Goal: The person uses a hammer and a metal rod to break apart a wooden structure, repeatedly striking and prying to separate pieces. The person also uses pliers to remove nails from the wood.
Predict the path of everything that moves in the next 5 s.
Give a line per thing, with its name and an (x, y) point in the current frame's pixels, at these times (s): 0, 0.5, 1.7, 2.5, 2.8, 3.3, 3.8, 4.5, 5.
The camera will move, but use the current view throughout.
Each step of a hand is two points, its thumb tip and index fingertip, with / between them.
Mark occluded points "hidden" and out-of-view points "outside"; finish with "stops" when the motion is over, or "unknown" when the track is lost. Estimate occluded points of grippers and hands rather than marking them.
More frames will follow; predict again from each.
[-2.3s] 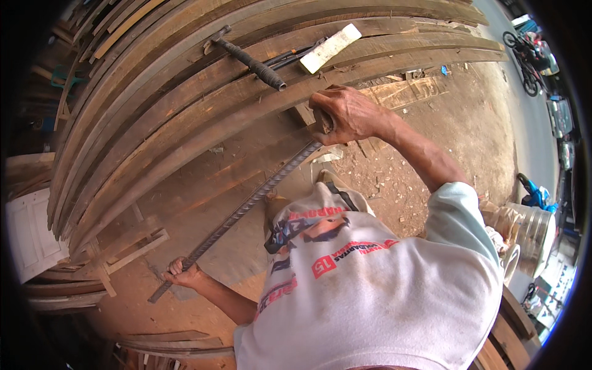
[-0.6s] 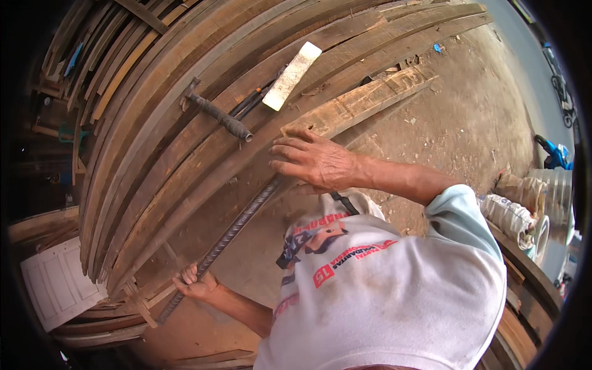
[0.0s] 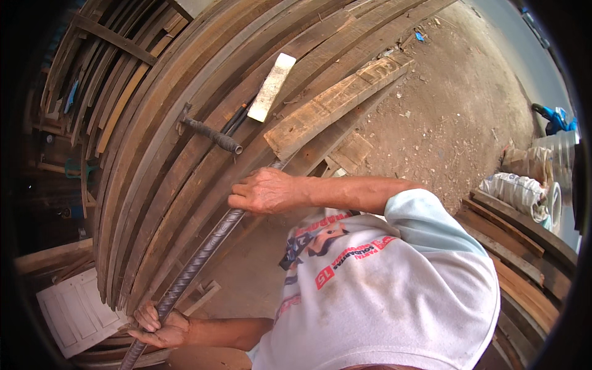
ribbed steel crowbar: (215, 239) (250, 224) (276, 226) (287, 223) (313, 196) (288, 219) (296, 238) (216, 164) (204, 143)
short brown wooden plank: (338, 102) (338, 102) (338, 102) (361, 102) outside (381, 162) (366, 180) (284, 106) (375, 136)
right hand: (248, 208)/(245, 199) (217, 275)/(209, 267) (298, 216)/(283, 185) (321, 176)/(306, 120) unknown

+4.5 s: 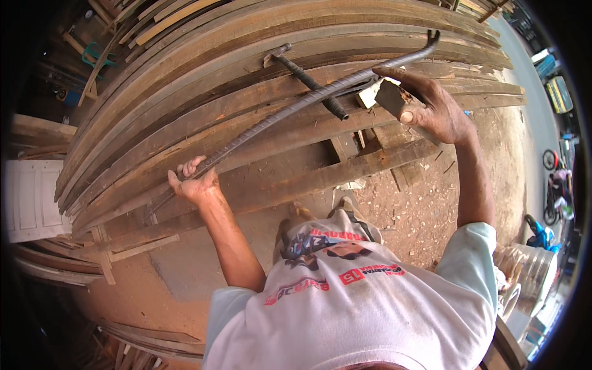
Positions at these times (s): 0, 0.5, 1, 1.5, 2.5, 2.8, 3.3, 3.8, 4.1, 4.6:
ribbed steel crowbar: (278, 117) (268, 91) (257, 84) stops
claw hammer with black wrapped handle: (305, 80) (305, 80) (305, 80) (306, 89) (343, 127) (324, 139) (349, 159) (307, 211) (342, 198) (318, 218)
short brown wooden plank: (402, 109) (467, 171) (315, 150) (208, 208) (216, 219) (248, 207) (256, 221) (254, 230) (256, 229) (252, 233)
left hand: (169, 172)/(181, 174) (171, 130)/(184, 127) (365, 215)/(366, 185) (246, 211)/(235, 187) (186, 239)/(191, 224) (207, 231)/(219, 224) (238, 247)/(241, 239) (244, 248)/(245, 237) stops
right hand: (396, 127)/(384, 77) (482, 197)/(463, 120) (294, 210)/(312, 115) (322, 113)/(339, 100) (388, 155)/(394, 136) (353, 173)/(358, 159) (344, 190)/(349, 188) (315, 228)/(330, 218) (335, 241)/(330, 222) (322, 235)/(334, 231)

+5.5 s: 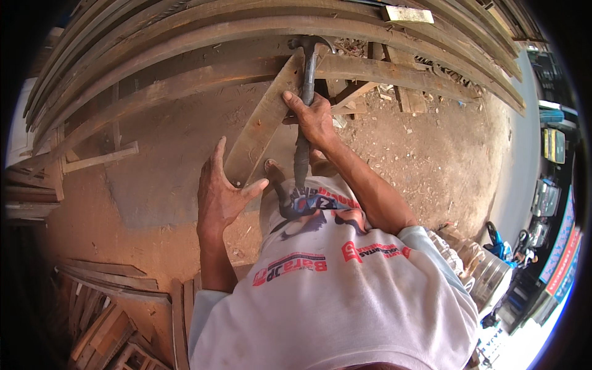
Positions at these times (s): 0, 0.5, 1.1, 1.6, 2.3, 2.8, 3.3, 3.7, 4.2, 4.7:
claw hammer with black wrapped handle: (307, 97) (310, 103) (352, 88) (305, 108) (373, 102) (293, 132) (339, 138) (353, 166) (380, 157) (400, 141)
short brown wooden plank: (264, 120) (267, 99) (260, 95) (258, 92) (260, 90) (263, 96) (245, 119) (270, 111) (270, 115) (277, 106)
left hand: (263, 180)/(229, 144) (259, 166)/(236, 139) (260, 162)/(234, 140) (260, 159)/(234, 137) (262, 158)/(236, 136) (264, 166)/(239, 136) (252, 168)/(247, 144) (250, 181)/(268, 160) (250, 138)/(274, 135) (260, 137)/(270, 134)
right hand: (285, 94)/(291, 101) (303, 130)/(314, 131) (315, 153)/(329, 135) (304, 156)/(319, 147) (302, 150)/(313, 130) (297, 157)/(311, 149) (337, 145)/(341, 128) (361, 146)/(343, 148) (363, 166)/(375, 148) (468, 117)/(445, 103)

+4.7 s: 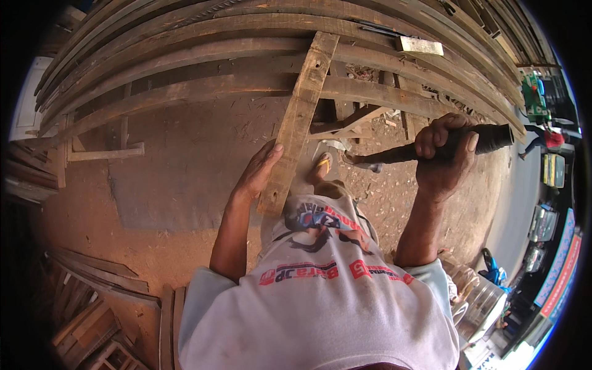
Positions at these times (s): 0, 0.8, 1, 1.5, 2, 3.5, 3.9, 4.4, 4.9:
claw hammer with black wrapped handle: (412, 152) (358, 69) (343, 62) (355, 77) (402, 119) (395, 217) (392, 243) hidden hidden
short brown wooden plank: (298, 118) (299, 132) (295, 127) (288, 128) (292, 121) (333, 104) (444, 144) (495, 160) (498, 127)
left hand: (280, 145)/(288, 144) (289, 150)/(279, 140) (284, 147)/(273, 138) (278, 153)/(264, 146) (282, 165)/(268, 156) (324, 173)/(309, 145) (418, 189)/(415, 168) (478, 186)/(476, 163) (489, 148)/(485, 133)
right hand: (469, 131)/(450, 121) (450, 18)/(397, 3) outside (470, 13)/(404, 22) (487, 98)/(457, 91) (392, 211)/(390, 217) (389, 237)/(385, 242) (400, 225)/(396, 230) (421, 201)/(418, 207)

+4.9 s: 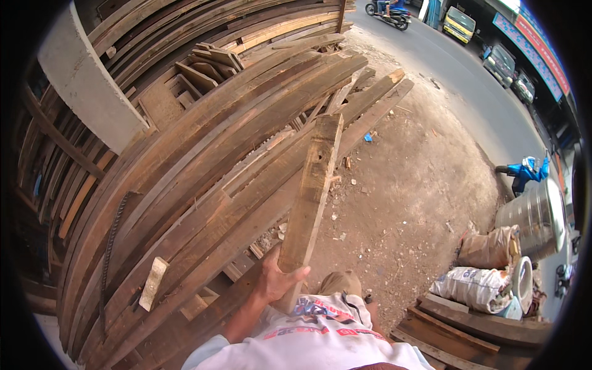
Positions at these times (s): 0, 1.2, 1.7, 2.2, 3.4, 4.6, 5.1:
claw hammer with black wrapped handle: hidden hidden (355, 244) (349, 254) (364, 287) (270, 327) (289, 288)
small whitish wooden block: (153, 283) (153, 283) (153, 283) (153, 283) (153, 283) (154, 272) (187, 290)
left hand: (308, 269)/(296, 245) (332, 208)/(318, 192) (251, 286)/(221, 274) (256, 289)/(237, 270) (230, 310)/(202, 292) (156, 284)/(139, 275) (191, 305)/(184, 298)
right hand: (359, 297)/(363, 300) (372, 255)/(376, 258) (347, 249)/(354, 248) (340, 257)/(346, 260) (353, 285)/(359, 290) (297, 356)/(298, 321) (294, 256)/(305, 249)

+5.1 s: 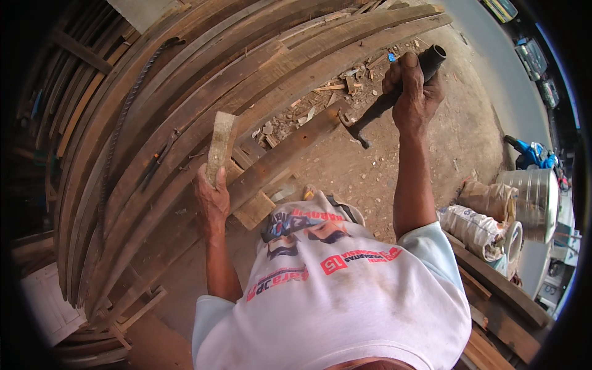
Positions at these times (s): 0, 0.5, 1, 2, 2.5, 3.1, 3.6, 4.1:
claw hammer with black wrapped handle: (384, 102) (350, 87) (282, 111) (374, 51) (371, 42) (385, 54) (373, 71) (302, 121)
small whitish wooden block: (220, 150) (240, 155) (241, 155) (315, 137) (311, 126) (307, 138) (306, 139) (316, 129)
left hand: (223, 168)/(211, 165) (246, 173)/(225, 165) (244, 172)/(224, 166) (333, 155)/(305, 150) (337, 144)/(302, 145) (340, 151)/(313, 165) (336, 150)/(314, 162) (344, 143)/(325, 155)
right hand: (407, 56)/(405, 62) (331, 27)/(346, 37) (251, 116)/(260, 94) (386, 33)/(354, 36) outside (427, 12)/(396, 26) outside/(350, 33) (241, 96)/(251, 113)

